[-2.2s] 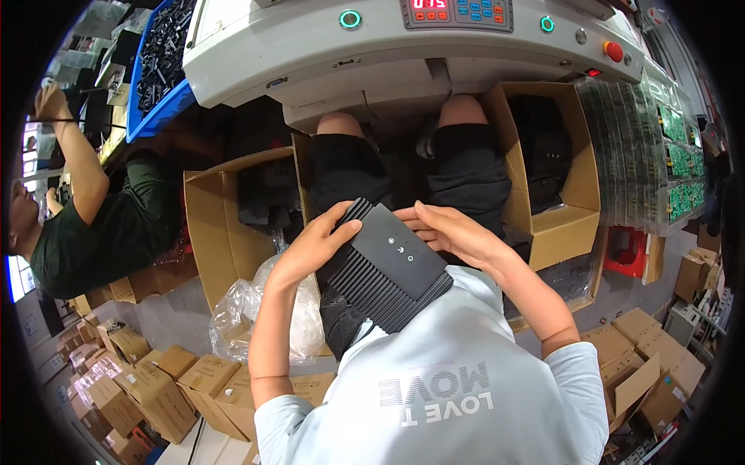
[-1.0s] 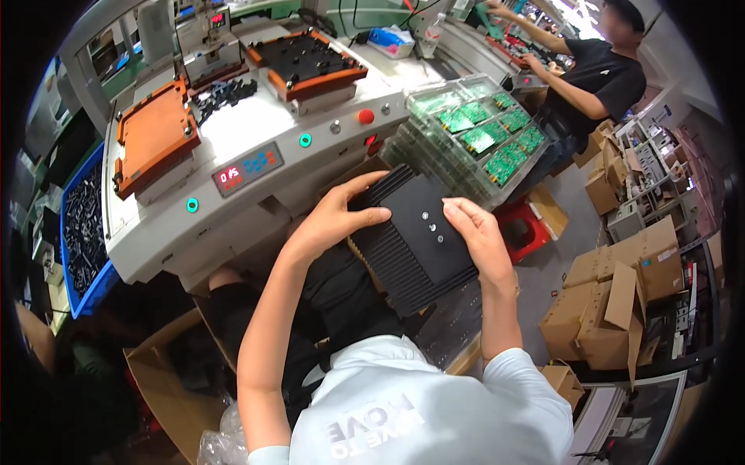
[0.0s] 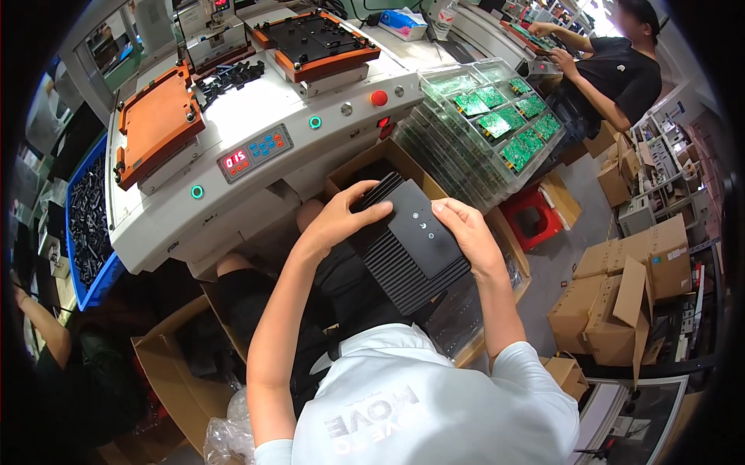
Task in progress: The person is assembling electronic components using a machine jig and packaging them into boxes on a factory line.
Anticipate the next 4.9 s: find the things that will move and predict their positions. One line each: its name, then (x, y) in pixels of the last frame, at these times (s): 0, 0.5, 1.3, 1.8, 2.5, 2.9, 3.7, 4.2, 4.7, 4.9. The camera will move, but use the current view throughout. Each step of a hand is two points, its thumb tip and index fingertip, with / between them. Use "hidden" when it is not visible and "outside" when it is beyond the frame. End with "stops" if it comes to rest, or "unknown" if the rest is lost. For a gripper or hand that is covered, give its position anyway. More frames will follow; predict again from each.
black ribbed plastic housing: (410, 242) (393, 252) (218, 120) (153, 108) (163, 109) (159, 114) (150, 114) (153, 107) (155, 93) (155, 93)
left hand: (390, 208)/(382, 185) (370, 201)/(368, 210) (181, 199)/(196, 180) (180, 120)/(163, 104) (209, 161)/(170, 122) (203, 164)/(165, 120) (200, 160)/(166, 121) (194, 157)/(163, 113) (220, 217)/(203, 187) (216, 221)/(199, 196)
right hand: (437, 206)/(424, 211) (423, 209)/(408, 216) (271, 70)/(263, 93) (189, 80)/(198, 88) (206, 61)/(185, 64) (198, 62)/(182, 71) (190, 93)/(195, 83) (191, 123)/(185, 111) (327, 220)/(324, 200) (354, 238)/(350, 223)

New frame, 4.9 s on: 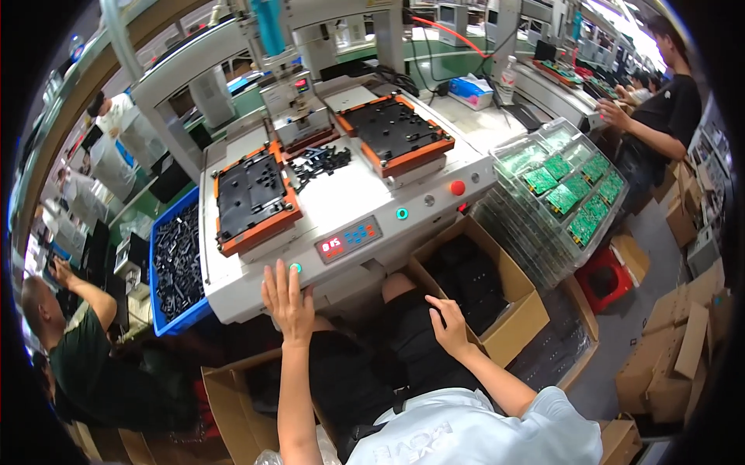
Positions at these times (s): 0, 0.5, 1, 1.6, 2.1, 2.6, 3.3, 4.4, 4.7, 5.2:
left hand: (307, 286)/(294, 266) (276, 333)/(259, 321) (295, 363)/(287, 354) (295, 376)/(288, 367) (307, 365)/(301, 356) (311, 359)/(306, 351) (306, 383)/(301, 375) (346, 360)/(341, 354) (343, 347)/(338, 342) (321, 311)/(318, 306)
right hand: (433, 310)/(431, 297) (444, 307)/(449, 295) (433, 310)/(436, 302) (435, 309)/(439, 302) unknown

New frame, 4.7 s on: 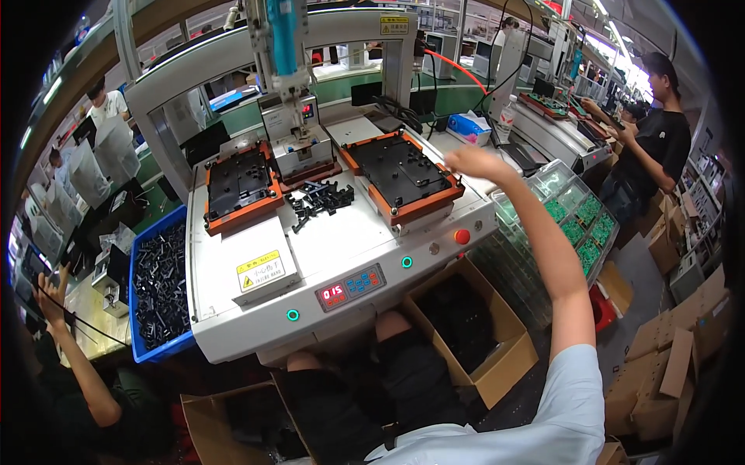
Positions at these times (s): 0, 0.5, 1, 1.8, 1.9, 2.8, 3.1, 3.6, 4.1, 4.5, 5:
black ribbed plastic housing: (398, 170) (405, 173) (406, 156) (511, 146) (493, 160) (486, 173) (486, 173) (486, 173) (486, 173) (486, 173) hidden
black ribbed plastic housing: hidden hidden hidden hidden hidden hidden (268, 419) outside (344, 384) (333, 390) (357, 377)
small black plastic insert: hidden hidden hidden hidden hidden hidden hidden hidden (306, 218) (360, 322) (404, 347)
left hand: (328, 383)/(323, 377) (307, 346)/(303, 340) (315, 318)/(311, 312) (307, 453)/(302, 451) (294, 464)/(287, 461) (299, 419)/(298, 420) (256, 427)/(260, 428) (260, 425)/(272, 432) (320, 416)/(317, 407) (351, 436)/(326, 407) (385, 426)/(353, 393)
right hand: (439, 155)/(451, 167) (409, 133)/(417, 137) (409, 133)/(414, 141) (510, 152)/(504, 143) (524, 177)/(515, 169) (476, 337)/(471, 339) (485, 330)/(483, 325) (405, 301)/(398, 293) (308, 218)/(306, 211) (369, 324)/(358, 307) (398, 355)/(394, 341)

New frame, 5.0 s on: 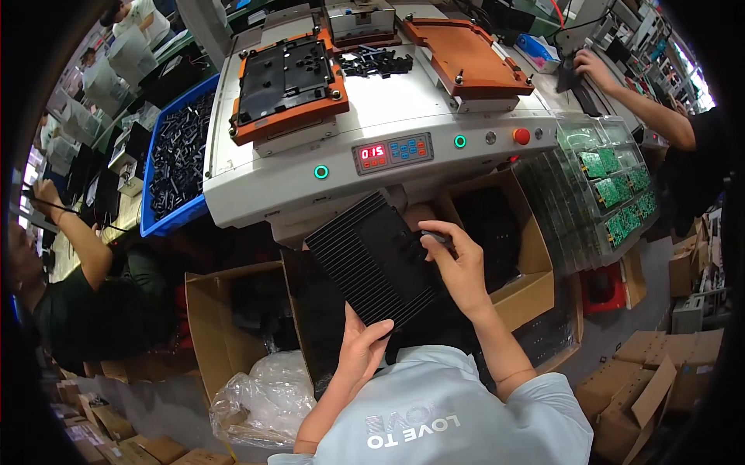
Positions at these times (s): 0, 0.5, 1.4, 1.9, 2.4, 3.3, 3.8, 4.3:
black ribbed plastic housing: (372, 263) (374, 263) (372, 262) (370, 273) (371, 277) (382, 279) (390, 283) (399, 293)
small black plastic insert: (433, 237) (425, 251) (406, 240) (399, 258) (393, 271) hidden hidden hidden
black cover plate with icons: hidden hidden hidden (508, 245) (499, 244) (409, 276) (414, 276) (422, 301)
left hand: (391, 327)/(364, 281) (396, 325)/(367, 280) (399, 324)/(373, 284) (375, 324)/(359, 283) (355, 312)/(349, 285) (370, 317)/(361, 286) (384, 323)/(372, 288) (377, 333)/(376, 298)
right hand: (424, 244)/(423, 228) (418, 252)/(419, 241) (417, 254)/(416, 233) (403, 286)/(408, 253) (486, 274)/(486, 264) (439, 295)/(423, 283) (401, 290)/(428, 234) (377, 284)/(368, 247)

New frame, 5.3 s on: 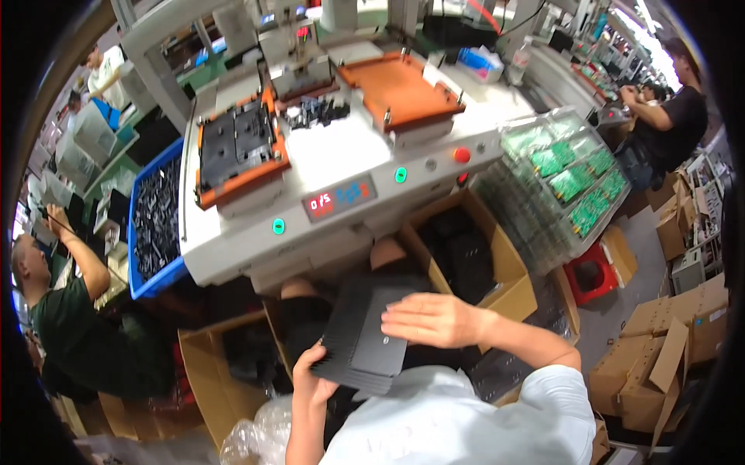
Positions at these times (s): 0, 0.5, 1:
black ribbed plastic housing: (368, 332) (445, 67) (403, 90)
left hand: (313, 348)/(340, 324) (343, 347)/(366, 321) (350, 323)/(364, 300)
right hand: (411, 331)/(391, 322) (468, 39)/(467, 39) (418, 70)/(430, 78)

